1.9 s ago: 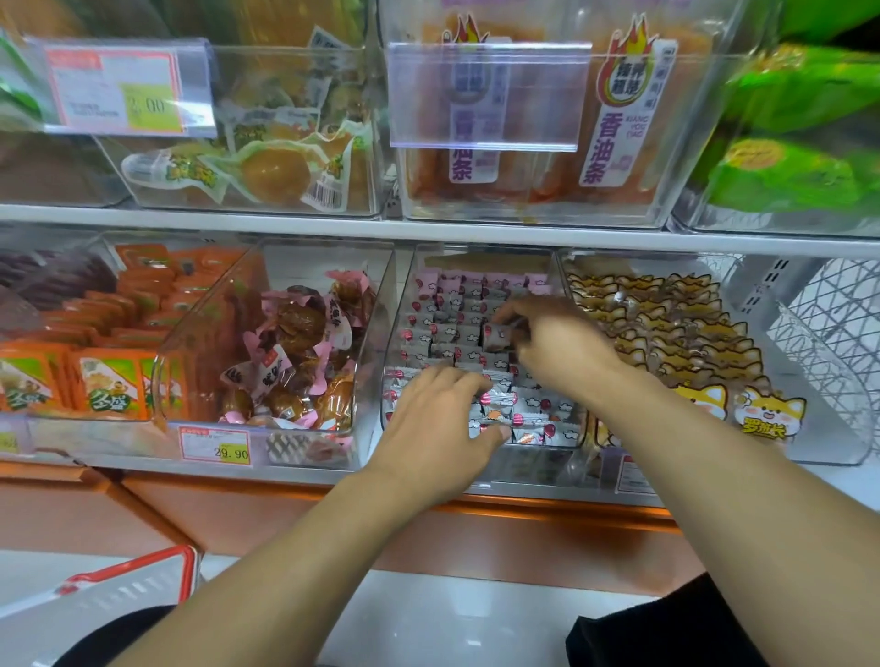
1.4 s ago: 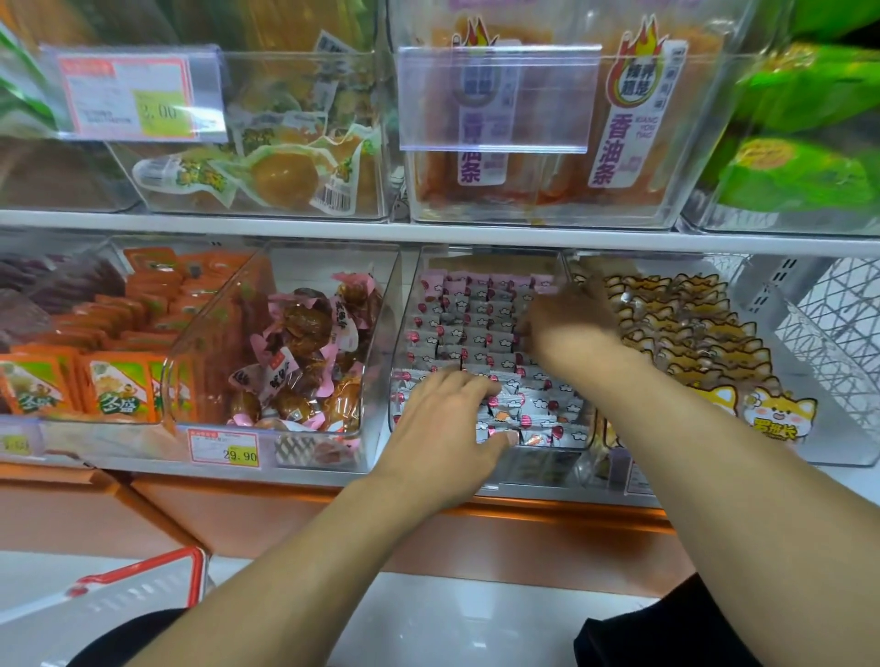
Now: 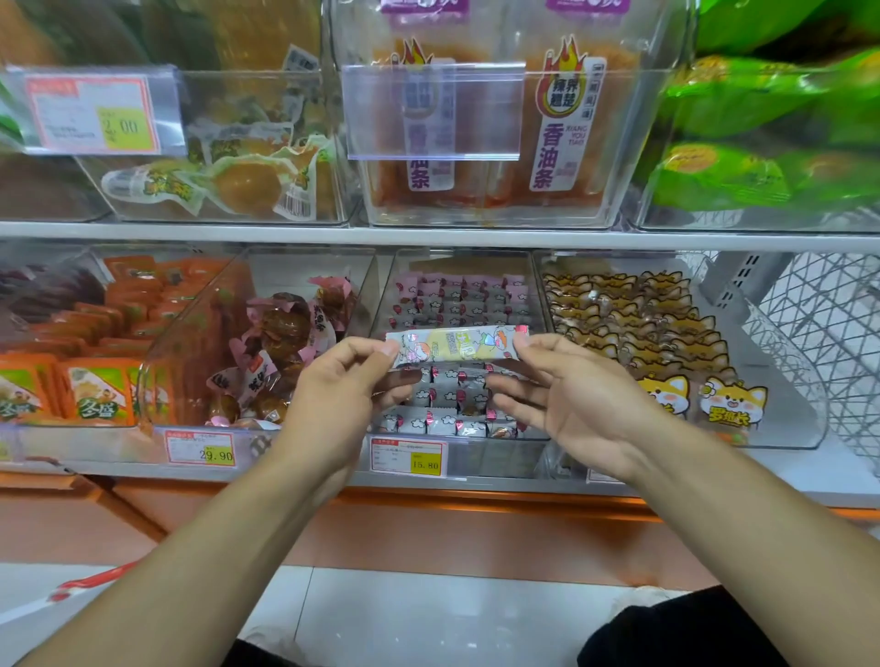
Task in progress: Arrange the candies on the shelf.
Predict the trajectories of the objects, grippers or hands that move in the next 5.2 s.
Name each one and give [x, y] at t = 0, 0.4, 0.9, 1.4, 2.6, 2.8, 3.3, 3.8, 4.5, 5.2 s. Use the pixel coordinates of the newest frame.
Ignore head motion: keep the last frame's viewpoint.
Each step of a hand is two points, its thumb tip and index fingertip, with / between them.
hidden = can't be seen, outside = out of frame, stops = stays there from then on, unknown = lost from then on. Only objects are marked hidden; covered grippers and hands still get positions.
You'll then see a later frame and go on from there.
small wrapped candy bar: [457, 344] [473, 368] [473, 385] [472, 375] [504, 310] [502, 319] [499, 323] [499, 329] hidden hidden
small wrapped candy bar: hidden hidden hidden hidden hidden hidden hidden hidden [516, 324] [466, 348]
left hand: [392, 344]/[399, 355] [418, 350]/[422, 361] [448, 383]/[439, 374] [447, 380]/[442, 366] [482, 434]/[463, 370] [481, 437]/[463, 373] [482, 438]/[464, 374] [483, 438]/[465, 375] [484, 428]/[465, 368] [420, 341]/[426, 345]
right hand: [509, 345]/[517, 347] [505, 345]/[489, 355] [488, 402]/[484, 366] [502, 394]/[491, 360] [503, 305]/[505, 281] [505, 316]/[500, 291] [499, 327]/[492, 304] [511, 316]/[491, 314] [539, 323]/[528, 303] [517, 339]/[510, 333]

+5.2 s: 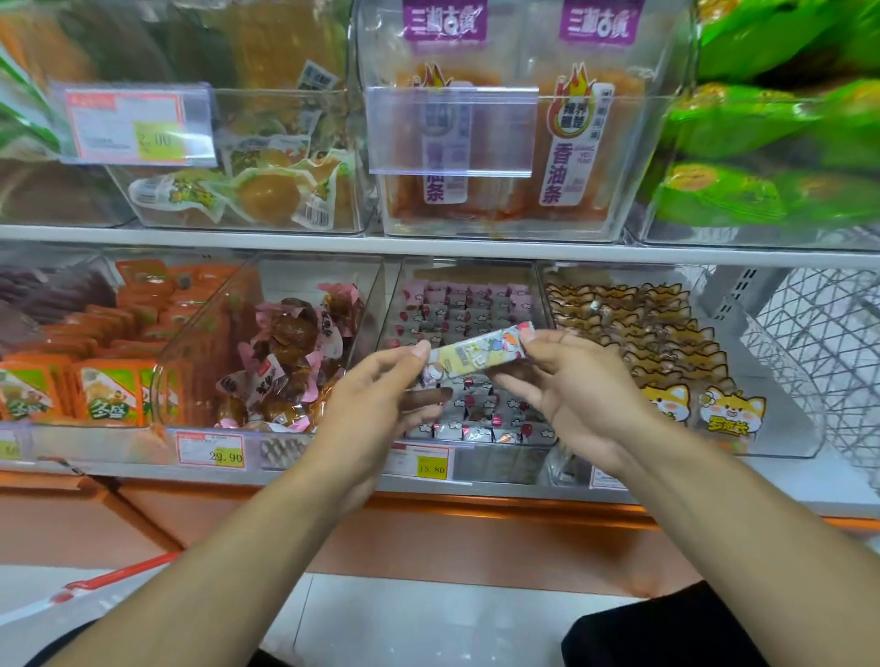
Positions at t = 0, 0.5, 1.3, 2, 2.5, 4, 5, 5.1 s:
small wrapped candy bar: [474, 355] [458, 352] [470, 380] [470, 374] [556, 300] hidden hidden hidden
small wrapped candy bar: hidden hidden hidden hidden hidden [520, 312] [445, 351] [442, 352]
left hand: [431, 347]/[435, 351] [392, 342]/[396, 362] [424, 341]/[444, 361] [431, 362]/[439, 368] [453, 380]/[446, 366] [500, 413]/[489, 388] [390, 344]/[416, 357] [384, 346]/[410, 358]
right hand: [523, 346]/[517, 341] [513, 353]/[500, 347] [475, 417]/[473, 372] [484, 377]/[473, 353] [552, 306]/[577, 285] [536, 306]/[528, 305] [498, 350]/[487, 350] [496, 351]/[485, 350]

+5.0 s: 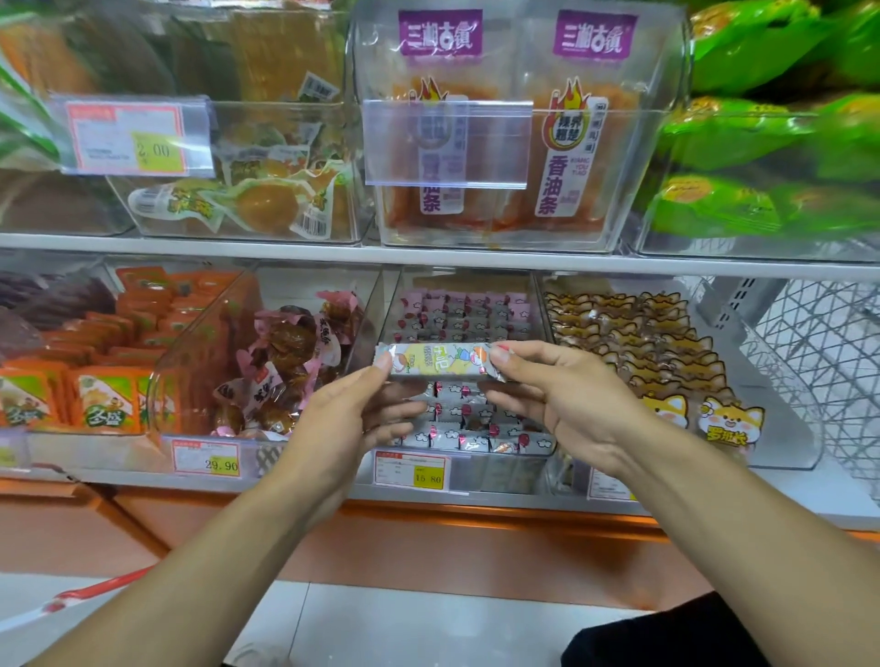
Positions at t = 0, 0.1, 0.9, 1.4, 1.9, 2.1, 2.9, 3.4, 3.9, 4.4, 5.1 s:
small wrapped candy bar: [441, 360] [439, 361] [439, 353] [448, 369] [451, 383] [456, 380] [478, 359] [532, 323] hidden hidden hidden
left hand: [387, 353]/[413, 366] [380, 355]/[407, 367] [381, 354]/[383, 357] [386, 352]/[397, 357] [421, 385]/[428, 371] [431, 397]/[434, 366] [436, 392]/[426, 372] [488, 420]/[485, 385] [493, 419]/[487, 383] [485, 423]/[477, 392] [427, 356]/[432, 355]
right hand: [495, 360]/[484, 360] [493, 361]/[482, 359] [492, 348]/[478, 352] [480, 367]/[469, 364] [488, 356]/[484, 351] [493, 350]/[477, 372] [511, 349]/[520, 333] [532, 329]/[533, 307] [524, 323]/[504, 314] [512, 319]/[505, 317] [524, 361]/[516, 349]

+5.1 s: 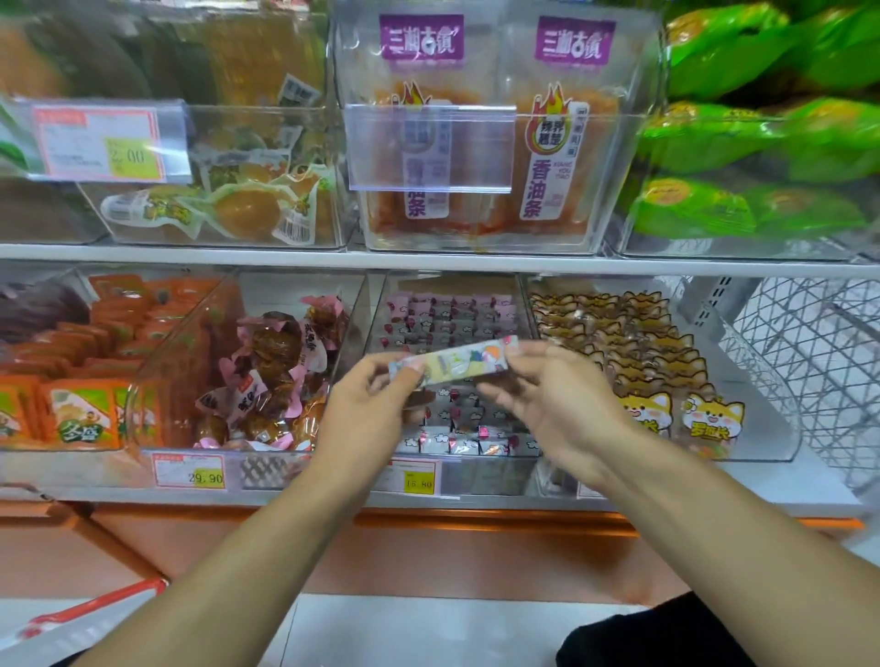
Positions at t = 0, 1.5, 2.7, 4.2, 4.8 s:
small wrapped candy bar: [455, 363] [444, 390] [518, 316] hidden hidden
small wrapped candy bar: hidden hidden hidden [465, 322] [439, 354]
left hand: [416, 361]/[420, 360] [410, 388]/[410, 372] [447, 396]/[442, 377] [467, 420]/[453, 387] [402, 364]/[395, 358]
right hand: [512, 363]/[504, 351] [478, 378]/[464, 378] [512, 326]/[541, 306] [483, 302]/[474, 309] [487, 344]/[486, 341]

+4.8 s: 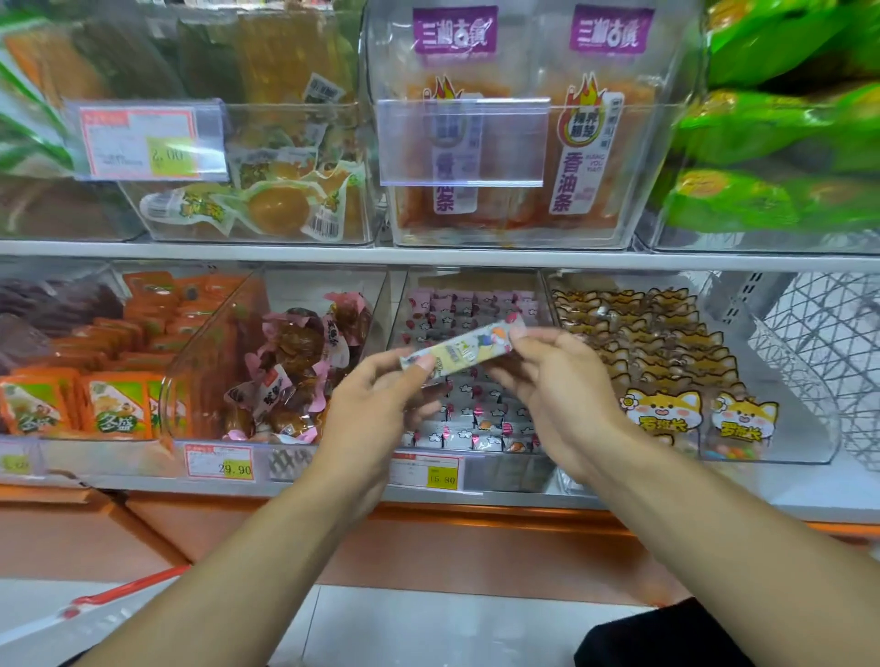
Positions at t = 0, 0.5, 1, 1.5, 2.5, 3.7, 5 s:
small wrapped candy bar: [463, 349] [446, 369] [450, 365] [453, 366] [461, 371] [499, 318] hidden
left hand: [427, 359]/[420, 354] [384, 359]/[392, 370] [397, 355]/[390, 377] [398, 354]/[413, 373] [418, 363]/[429, 371] [485, 434]/[464, 385] [447, 402]/[446, 362]
right hand: [512, 340]/[511, 337] [494, 369]/[504, 385] [503, 357]/[490, 367] [500, 368]/[481, 356] [495, 378]/[483, 358] [500, 325]/[502, 306] [530, 287]/[527, 278]

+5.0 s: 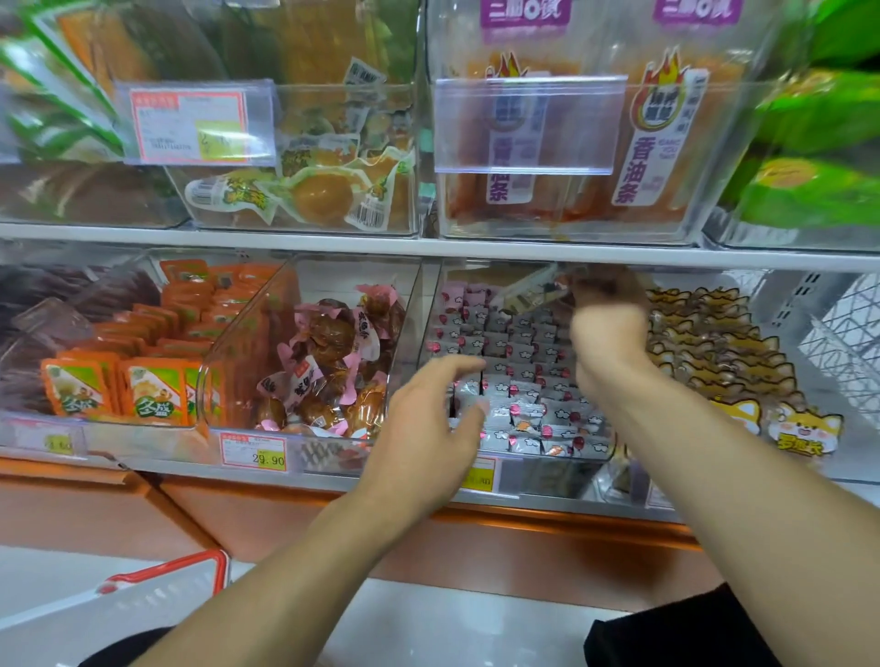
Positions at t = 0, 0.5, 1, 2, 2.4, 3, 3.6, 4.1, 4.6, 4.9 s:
small wrapped candy bar: [532, 290] [497, 376] [509, 386] [500, 395] [500, 391] [526, 297] [501, 322] hidden hidden hidden
left hand: [486, 401]/[486, 360] [454, 361]/[457, 366] [458, 368]/[467, 372] [467, 378]/[481, 392] [483, 398]/[477, 371] [525, 435]/[501, 381] [527, 438]/[500, 383] [528, 440]/[497, 376] [525, 435]/[501, 373] [482, 383]/[461, 350]
right hand: [575, 283]/[571, 274] [544, 377]/[528, 371] [543, 387]/[522, 384] [533, 419]/[521, 379] [534, 387]/[513, 390] [525, 302]/[540, 282] [507, 326]/[503, 304] [493, 320]/[477, 316] [489, 265]/[483, 279] [534, 263]/[538, 262]

